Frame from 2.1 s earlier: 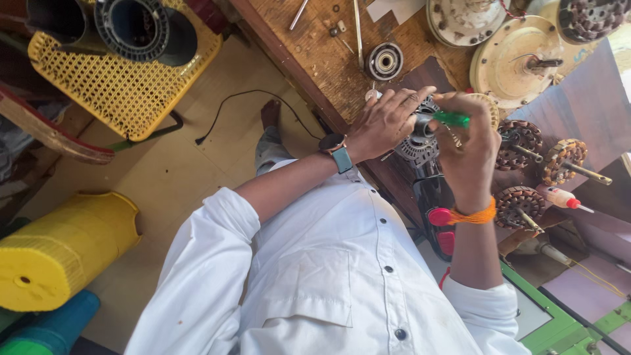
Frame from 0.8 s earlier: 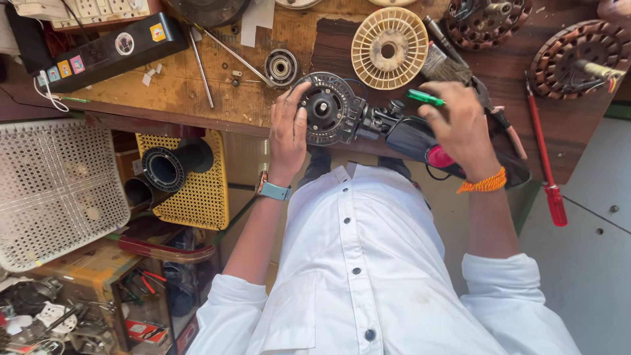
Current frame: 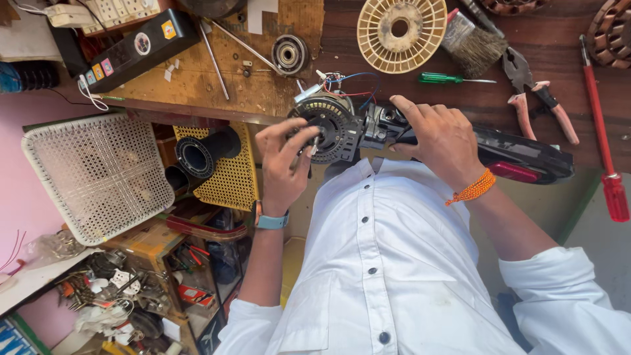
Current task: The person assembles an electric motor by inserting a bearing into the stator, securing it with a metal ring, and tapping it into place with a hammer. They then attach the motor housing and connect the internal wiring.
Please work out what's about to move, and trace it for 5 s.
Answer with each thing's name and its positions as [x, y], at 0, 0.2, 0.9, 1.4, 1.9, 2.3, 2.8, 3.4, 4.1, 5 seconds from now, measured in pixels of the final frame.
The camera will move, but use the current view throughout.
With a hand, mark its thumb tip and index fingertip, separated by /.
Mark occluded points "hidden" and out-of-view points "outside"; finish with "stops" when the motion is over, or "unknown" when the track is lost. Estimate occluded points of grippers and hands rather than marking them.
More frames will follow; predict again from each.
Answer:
fan motor on black stand with pink knobs: [399, 133] [398, 129] [394, 128] [388, 125] [390, 121] [390, 120] [391, 130] [390, 127] [382, 129] [387, 126]
left hand: [312, 146]/[314, 130] [320, 153]/[322, 136] [321, 155]/[305, 132] [321, 131]/[325, 118] [327, 126]/[329, 114] [325, 126]/[331, 111] [339, 160]/[328, 127] [329, 153]/[325, 131] [333, 133]/[328, 122] [341, 128]/[334, 118]
right hand: [396, 151]/[396, 96] [395, 151]/[396, 96] [395, 150]/[399, 93] [396, 145]/[402, 86] [396, 143]/[405, 83] [396, 143]/[404, 83] [393, 152]/[398, 98] [395, 148]/[399, 94] [397, 146]/[401, 86] [397, 144]/[403, 85]

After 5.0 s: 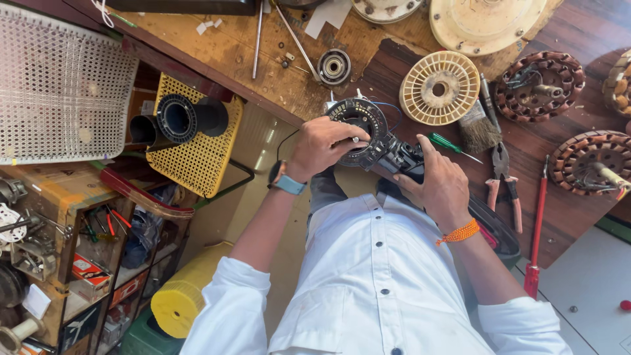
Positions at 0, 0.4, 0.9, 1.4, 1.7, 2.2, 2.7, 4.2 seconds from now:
fan motor on black stand with pink knobs: [400, 161] [404, 158] [403, 156] [381, 162] [379, 157] [371, 160] [368, 157] [375, 156]
left hand: [367, 146]/[365, 135] [344, 172]/[323, 94] [363, 153]/[336, 107] [348, 158]/[319, 117] [349, 156]/[322, 115] [342, 157]/[315, 119] [343, 155]/[315, 119] [348, 153]/[323, 108]
right hand: [396, 181]/[422, 134] [396, 186]/[420, 127] [398, 186]/[412, 136] [381, 182]/[388, 149] [383, 175]/[401, 147] [372, 109]/[371, 90] [356, 90]/[366, 97] [385, 73]/[386, 77]

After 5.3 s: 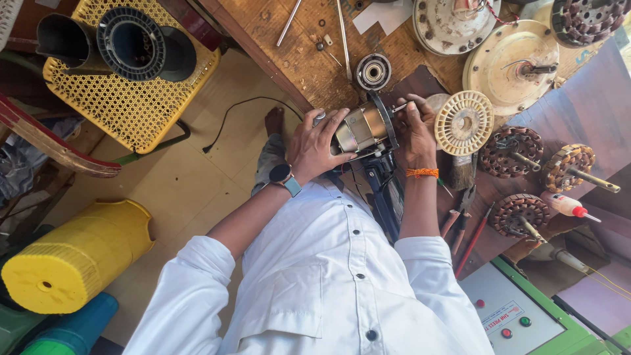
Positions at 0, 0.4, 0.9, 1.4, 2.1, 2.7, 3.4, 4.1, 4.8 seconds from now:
fan motor on black stand with pink knobs: [380, 172] [380, 170] [379, 169] [378, 171] [378, 175] [377, 174] [374, 168] [374, 171] [389, 183]
long screwdriver with yellow handle: [342, 30] [342, 30] [342, 30] [342, 30] [342, 30] [342, 30] outside outside [314, 7]
left hand: [352, 159]/[345, 108] [352, 159]/[346, 108] [354, 159]/[346, 107] outside outside [333, 28]/outside [340, 13]/outside outside [385, 162]/[380, 156]
right hand: [409, 95]/[409, 89] [405, 97]/[400, 86] [409, 119]/[403, 121] [398, 172]/[408, 160] [412, 199]/[415, 193] [408, 200]/[410, 194] [406, 194]/[407, 188] [411, 200]/[413, 194] [392, 164]/[390, 156]

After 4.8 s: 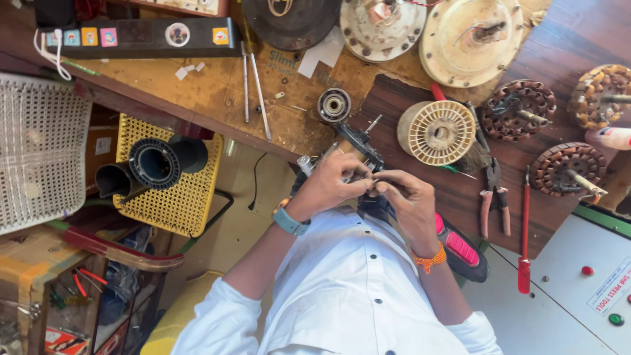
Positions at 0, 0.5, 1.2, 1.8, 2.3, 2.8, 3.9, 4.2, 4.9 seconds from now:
fan motor on black stand with pink knobs: [383, 202] [382, 187] [385, 186] [384, 188] [382, 186] [381, 187] [388, 189] stops
pliers with pink handles: [494, 191] [494, 191] [494, 191] [494, 191] [494, 191] [494, 191] [530, 205] [434, 182] [385, 141]
left hand: [370, 185]/[366, 179] [390, 107]/[386, 99] [393, 121]/[391, 119] [390, 120]/[392, 108] [385, 119]/[398, 102] [393, 111]/[400, 100] [384, 122]/[383, 127] [384, 121]/[382, 127] [391, 123]/[390, 126]
right hand: [378, 184]/[374, 176] [387, 135]/[389, 131] [380, 134]/[382, 130] [373, 140]/[371, 134] [375, 138]/[373, 133] [370, 144]/[369, 135] [497, 226]/[520, 207] [437, 211]/[447, 172] [400, 164]/[388, 142]

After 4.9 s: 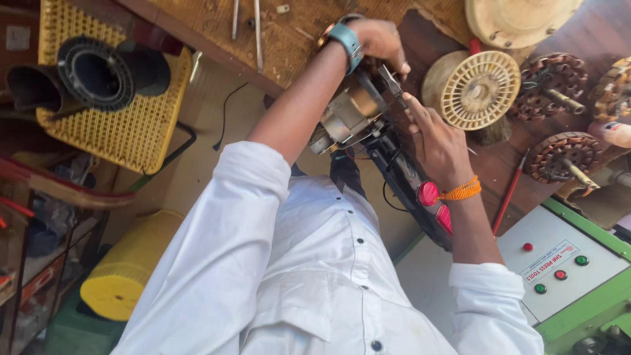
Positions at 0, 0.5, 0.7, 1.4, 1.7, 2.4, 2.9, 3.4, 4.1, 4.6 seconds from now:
fan motor on black stand with pink knobs: [386, 150] [386, 148] [386, 149] [388, 150] [387, 152] [384, 152] [385, 151] [379, 149] [371, 148] [372, 147]
pliers with pink handles: [402, 97] [401, 92] [392, 95] [404, 99] [399, 89] [398, 95] [409, 97] [430, 155] [429, 155] [431, 161]
round metal rotor with bearing: hidden hidden hidden hidden hidden hidden hidden [350, 37] [378, 61] [383, 61]
left hand: [409, 76]/[405, 79] [408, 75]/[407, 79] [411, 73]/[408, 78] [414, 72]/[412, 75] [412, 75]/[411, 79] [414, 74]/[413, 74] [406, 71]/[404, 80] [336, 38]/outside [345, 63]/[395, 46] [384, 72]/[394, 36]
right hand: [416, 127]/[410, 98] [412, 120]/[407, 93] [411, 122]/[404, 95] [412, 119]/[408, 94] [412, 120]/[408, 96] [412, 119]/[408, 99] [416, 122]/[421, 100] [429, 170]/[439, 151] [437, 171]/[443, 160] [409, 192]/[416, 175]

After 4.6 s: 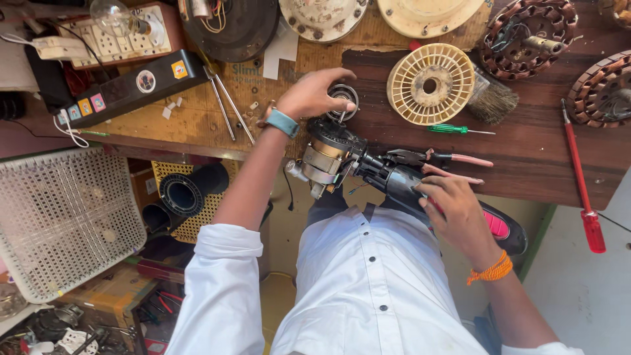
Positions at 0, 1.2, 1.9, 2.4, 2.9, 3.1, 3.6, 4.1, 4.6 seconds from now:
fan motor on black stand with pink knobs: [377, 171] [378, 169] [380, 171] [378, 170] [376, 160] [377, 156] [386, 196] [393, 241] [471, 318]
left hand: [350, 107]/[349, 75] [346, 105]/[331, 80] [344, 116]/[341, 77] [284, 110]/[279, 91] [329, 150]/[311, 116] [331, 148]/[325, 117] [340, 162]/[349, 138] [358, 191]/[362, 186] [466, 262]/[460, 253]
right hand: [419, 203]/[417, 185] [410, 214]/[417, 166] [406, 214]/[417, 166] [409, 212]/[418, 163] [376, 188]/[376, 135] [371, 183]/[376, 133] [366, 215]/[385, 177] [380, 258]/[400, 235] [463, 331]/[482, 315]

